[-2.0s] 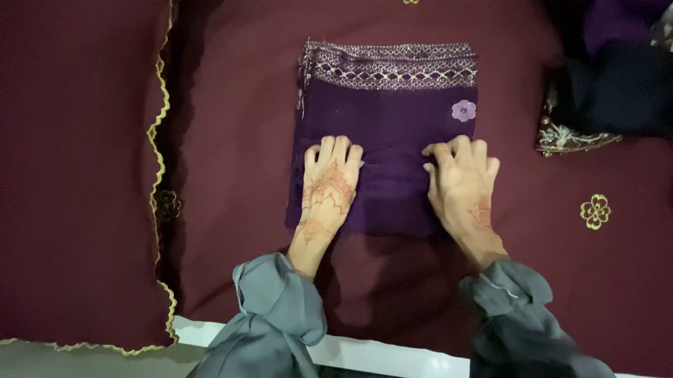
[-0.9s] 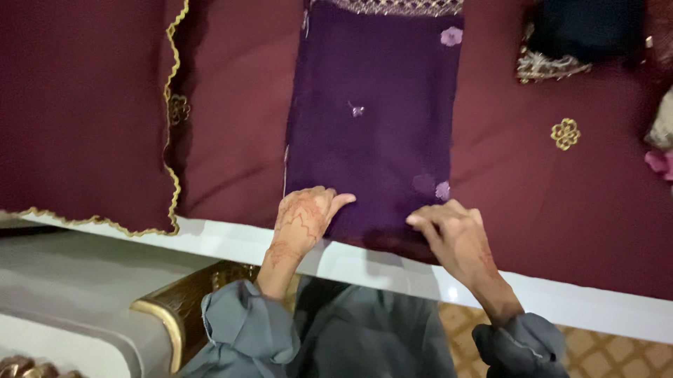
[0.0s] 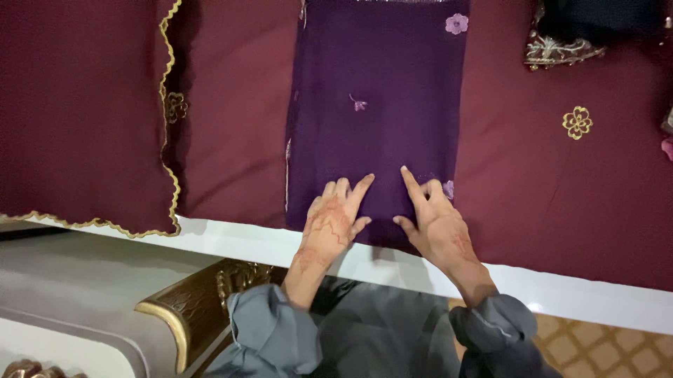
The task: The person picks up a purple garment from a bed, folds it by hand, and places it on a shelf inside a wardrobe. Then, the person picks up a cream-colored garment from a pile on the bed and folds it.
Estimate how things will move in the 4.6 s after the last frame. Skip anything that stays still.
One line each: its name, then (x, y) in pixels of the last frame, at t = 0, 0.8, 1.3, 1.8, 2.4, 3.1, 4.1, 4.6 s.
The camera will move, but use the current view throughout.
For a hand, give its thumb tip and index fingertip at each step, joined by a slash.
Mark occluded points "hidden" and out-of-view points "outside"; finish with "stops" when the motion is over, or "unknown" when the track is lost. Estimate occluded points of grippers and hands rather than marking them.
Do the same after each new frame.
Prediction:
purple embroidered garment: (375, 118) (377, 87) (379, 48) (381, 58) (380, 59) (379, 60) (384, 95) (388, 82)
left hand: (369, 222)/(371, 175) (332, 178)/(341, 150) (321, 83)/(327, 37) (356, 106)/(346, 64) (358, 111)/(346, 64) (324, 133)/(345, 87) (313, 98)/(311, 76) (320, 35)/(296, 12)
right hand: (395, 224)/(403, 170) (433, 188)/(425, 166) (436, 77)/(439, 33) (401, 105)/(431, 65) (400, 109)/(429, 68) (429, 133)/(418, 85) (455, 96)/(450, 85) (464, 47)/(480, 34)

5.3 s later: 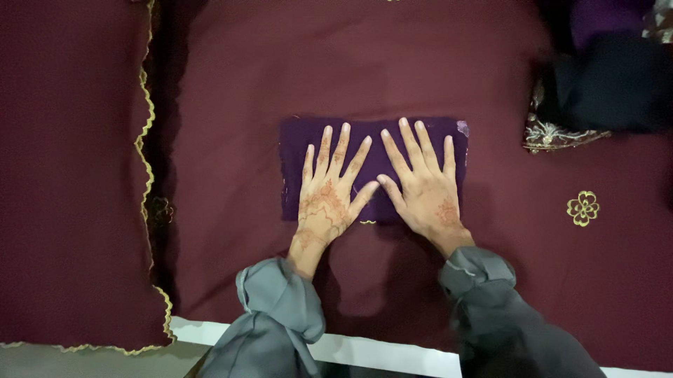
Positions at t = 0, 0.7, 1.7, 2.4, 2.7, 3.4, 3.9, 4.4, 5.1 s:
purple embroidered garment: (374, 170) (375, 165) (260, 355) hidden hidden hidden hidden hidden hidden
left hand: (378, 187)/(367, 138) (344, 178)/(353, 141) (181, 324)/(114, 182) unknown
right hand: (379, 181)/(386, 134) (401, 189)/(381, 144) unknown

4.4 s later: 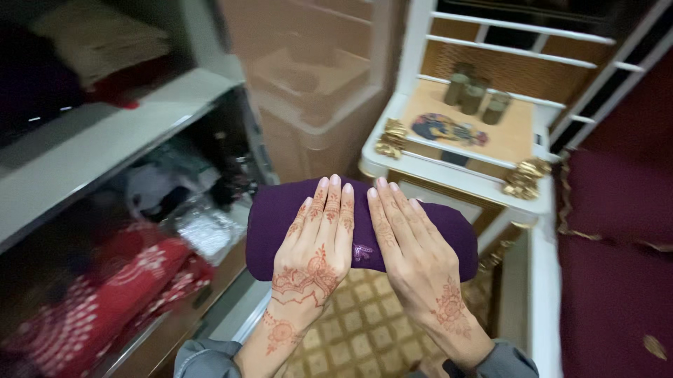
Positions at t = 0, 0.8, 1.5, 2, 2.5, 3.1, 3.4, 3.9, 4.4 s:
purple embroidered garment: (361, 228) (139, 158) (64, 107) (52, 103) (51, 71) (30, 27) outside outside (0, 66)
left hand: (339, 226)/(342, 186) (131, 165)/(118, 129) (49, 119)/(27, 79) outside (57, 35)/(31, 51) outside outside outside outside
right hand: (388, 238)/(376, 189) (181, 164)/(137, 122) (124, 117)/(55, 87) (91, 116)/(55, 92) (81, 93)/(64, 77) (49, 74)/(49, 57) outside outside (6, 53)/outside

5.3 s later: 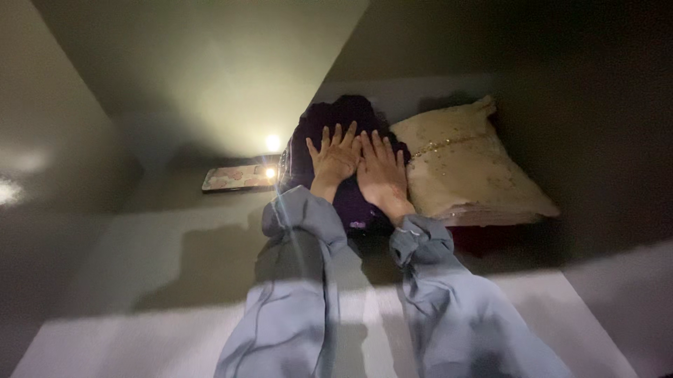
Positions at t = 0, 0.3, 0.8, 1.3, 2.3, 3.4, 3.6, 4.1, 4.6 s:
left hand: (362, 148)/(354, 124) (356, 156)/(349, 133) (357, 223)/(345, 186) (381, 294)/(370, 238) unknown
right hand: (363, 161)/(367, 133) (365, 168)/(371, 139) (373, 231)/(390, 186) (385, 296)/(423, 237) unknown

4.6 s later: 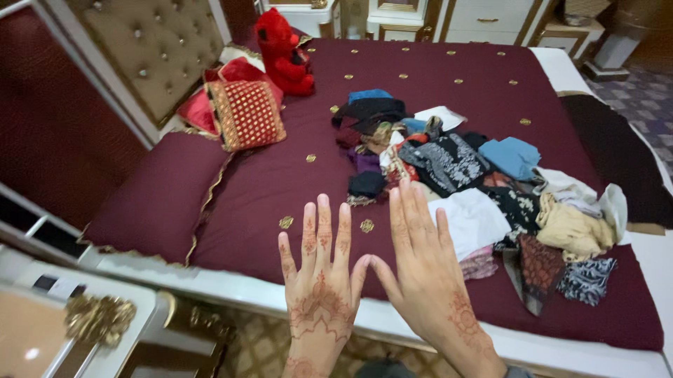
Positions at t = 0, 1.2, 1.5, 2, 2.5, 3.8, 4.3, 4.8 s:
left hand: (368, 256)/(342, 207) (362, 175)/(355, 143) (366, 176)/(363, 147) (397, 183)/(395, 153) (439, 188)/(439, 159) (438, 206)/(434, 178) (475, 220)/(479, 188) (542, 252)/(550, 222)
right hand: (372, 259)/(399, 192) (362, 174)/(383, 135) (368, 177)/(389, 142) (401, 182)/(420, 147) (447, 188)/(464, 152) (442, 205)/(457, 170) (480, 222)/(504, 187) (547, 255)/(570, 224)

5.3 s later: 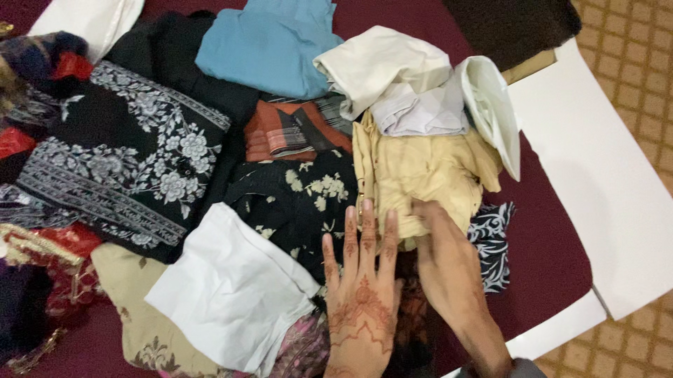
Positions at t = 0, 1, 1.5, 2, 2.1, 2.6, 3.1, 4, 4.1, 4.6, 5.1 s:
cream-colored trousers: (426, 176) (305, 269) outside outside outside outside outside outside outside outside outside
left hand: (392, 279)/(389, 212) outside/(144, 365) outside outside outside outside outside outside outside outside outside
right hand: (424, 237)/(414, 210) (301, 335)/(277, 260) outside/(102, 362) outside outside outside outside outside outside outside outside

